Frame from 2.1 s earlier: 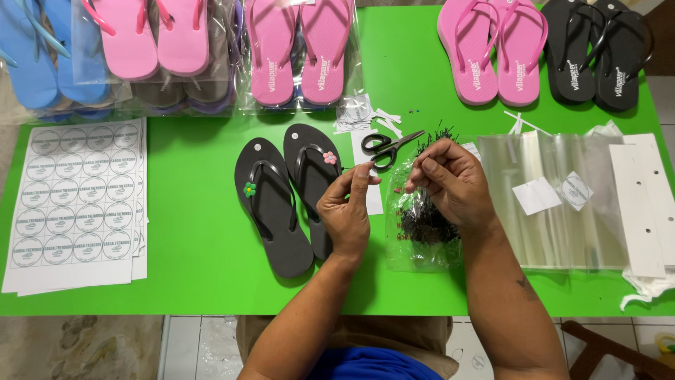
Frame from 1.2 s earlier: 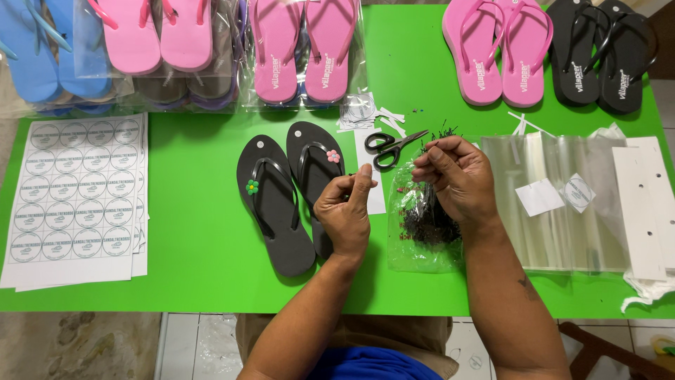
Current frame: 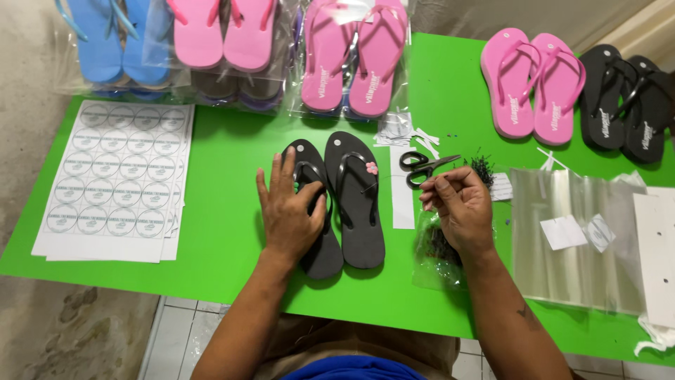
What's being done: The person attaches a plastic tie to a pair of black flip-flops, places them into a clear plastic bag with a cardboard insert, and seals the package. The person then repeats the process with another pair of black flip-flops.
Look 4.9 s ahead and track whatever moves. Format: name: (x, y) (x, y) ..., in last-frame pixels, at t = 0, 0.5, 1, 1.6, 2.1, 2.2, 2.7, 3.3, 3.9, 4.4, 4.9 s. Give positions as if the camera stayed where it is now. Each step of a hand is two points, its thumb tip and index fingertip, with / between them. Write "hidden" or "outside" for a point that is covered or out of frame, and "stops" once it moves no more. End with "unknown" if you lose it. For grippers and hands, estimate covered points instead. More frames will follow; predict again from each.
thin black plastic tie: (424, 177) (392, 184) (390, 192) (389, 192) (389, 190) (389, 192) (384, 195) (405, 185) (403, 184) (385, 189) (375, 194)
right hand: (443, 180)/(444, 179) (413, 189)/(414, 188) (404, 194)/(404, 194) (400, 195)/(400, 195) (402, 193)/(401, 195) (401, 194)/(400, 196) (396, 196)/(396, 196) (414, 186)/(413, 187) (416, 187)/(416, 187) (402, 193)/(400, 193) (394, 196)/(391, 198)

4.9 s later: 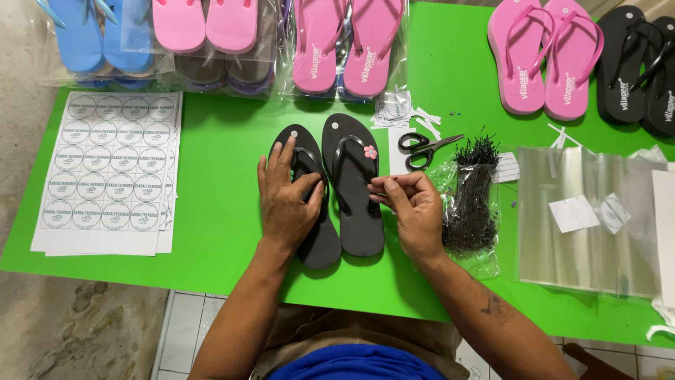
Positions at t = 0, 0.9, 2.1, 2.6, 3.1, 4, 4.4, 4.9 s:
thin black plastic tie: (371, 180) (343, 170) stops
left hand: (323, 186)/(319, 181) (336, 157)/(333, 152) (330, 168)/(330, 157) (338, 174)/(337, 169) stops
right hand: (391, 181)/(388, 184) (350, 183)/(349, 176) (355, 178)/(355, 173) (352, 180)/(353, 175) (351, 179)/(351, 175) (348, 180)/(349, 178) (348, 179)/(348, 177) (351, 178)/(350, 172)

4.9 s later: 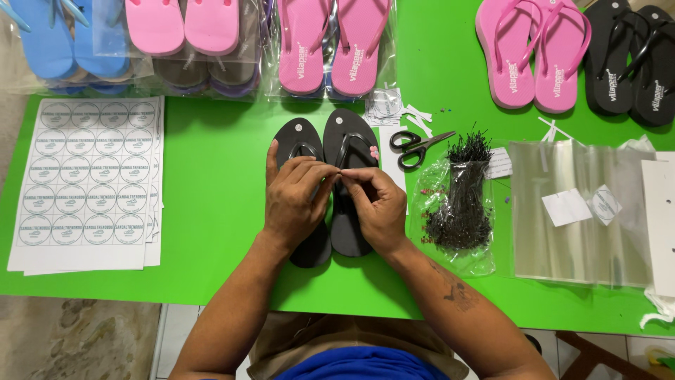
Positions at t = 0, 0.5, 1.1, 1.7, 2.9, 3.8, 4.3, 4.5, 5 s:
black flip-flop with green flower: (305, 192) (305, 193) (306, 193) (306, 192) (310, 191) (303, 194) (292, 195) (291, 197) (288, 202)
left hand: (334, 178)/(334, 171) (336, 180)/(333, 176) (336, 180)/(333, 176) (335, 179)/(333, 173) (335, 174)/(333, 170) (329, 172)/(325, 165) (327, 178)/(327, 172) (326, 180)/(325, 176) (302, 168)/(297, 152)

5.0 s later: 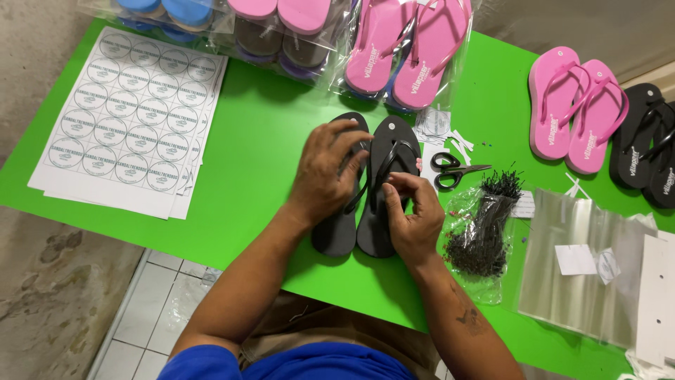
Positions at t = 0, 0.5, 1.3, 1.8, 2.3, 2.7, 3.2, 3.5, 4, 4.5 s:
black flip-flop with green flower: (340, 187) (337, 188) (372, 89) (368, 85) stops
black flip-flop with pink flower: (388, 186) (392, 193) (418, 105) stops
left hand: (363, 158)/(363, 142) (334, 192)/(322, 182) (364, 102)/(353, 74) (385, 162)/(393, 144) (389, 159)/(390, 152) (390, 158)/(391, 152) (392, 161)/(393, 155) stops
right hand: (388, 186)/(396, 178) (412, 190)/(419, 190) (431, 132)/(444, 115) (372, 212)/(376, 200) (369, 211)/(377, 205) (369, 211)/(376, 205) (374, 210)/(380, 203) (481, 224)/(482, 219) (516, 260)/(562, 260) (511, 262)/(546, 261)

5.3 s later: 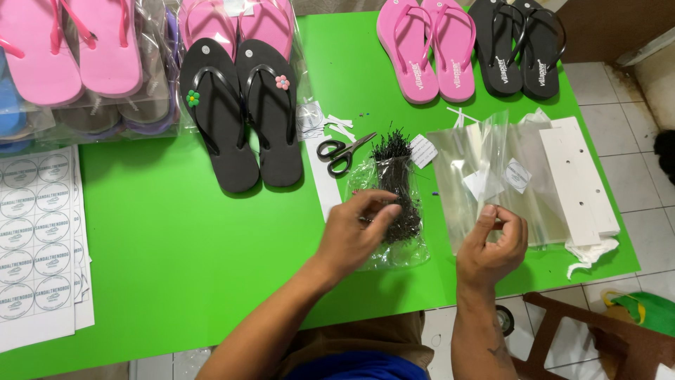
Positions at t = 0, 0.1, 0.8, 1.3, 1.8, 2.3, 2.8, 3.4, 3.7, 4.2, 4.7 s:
clear plastic bag with white cardboard header: (506, 182) (503, 183) (440, 197) (416, 199) (397, 196) (337, 198) (207, 249) (203, 258) (206, 256) (202, 255) (214, 253)
small white square sticker label: (482, 184) (481, 187) (432, 194) (384, 204) (371, 220) (331, 220) stops
left hand: (394, 211)/(393, 200) (451, 219)/(434, 200) (408, 189)/(414, 190) (331, 223)/(314, 220) (329, 214)/(343, 205) (242, 216)/(253, 214) (103, 255)/(94, 253) (248, 253)/(223, 215) (250, 253)/(225, 216) (233, 233)/(212, 205) (205, 131)/(171, 121)
right hand: (488, 205)/(488, 214) (488, 212)/(491, 218) (502, 243)/(455, 223) (504, 221)/(500, 216) (472, 219)/(463, 213) (443, 222)/(439, 212) (317, 274)/(320, 283) (298, 277)/(314, 283) (299, 276)/(321, 283) (289, 276)/(288, 259) (294, 275)/(296, 257)

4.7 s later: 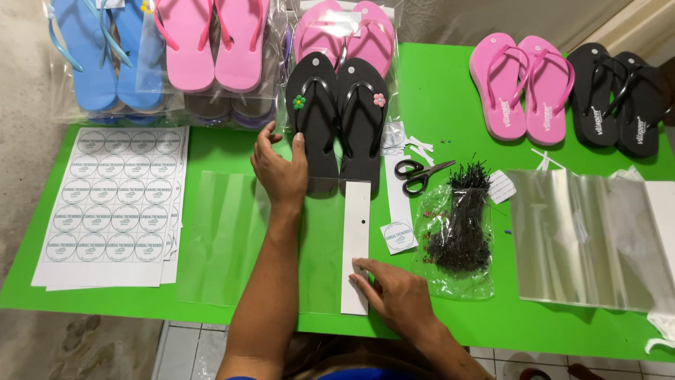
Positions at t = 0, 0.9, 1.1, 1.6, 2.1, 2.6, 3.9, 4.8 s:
black flip-flop with green flower: (313, 123) (337, 93) (337, 82) (386, 125) (374, 113) (375, 111) (380, 111) (397, 121)
black flip-flop with pink flower: (361, 127) (399, 83) (422, 67) (443, 129) (442, 126) (431, 129) (436, 128) (450, 154)
left hand: (301, 135)/(275, 122) (324, 145)/(309, 140) (320, 140)/(313, 131) (376, 185)/(371, 159) (369, 164)/(365, 155) (377, 168)/(369, 156) (384, 177)/(375, 162) (385, 189)/(380, 170)
right hand: (355, 280)/(359, 264) (385, 136)/(395, 126) (392, 134)/(401, 131) (433, 165)/(427, 158) (428, 166)/(421, 165) (421, 167)/(414, 167) (426, 166)/(418, 166) (503, 148)/(481, 148)

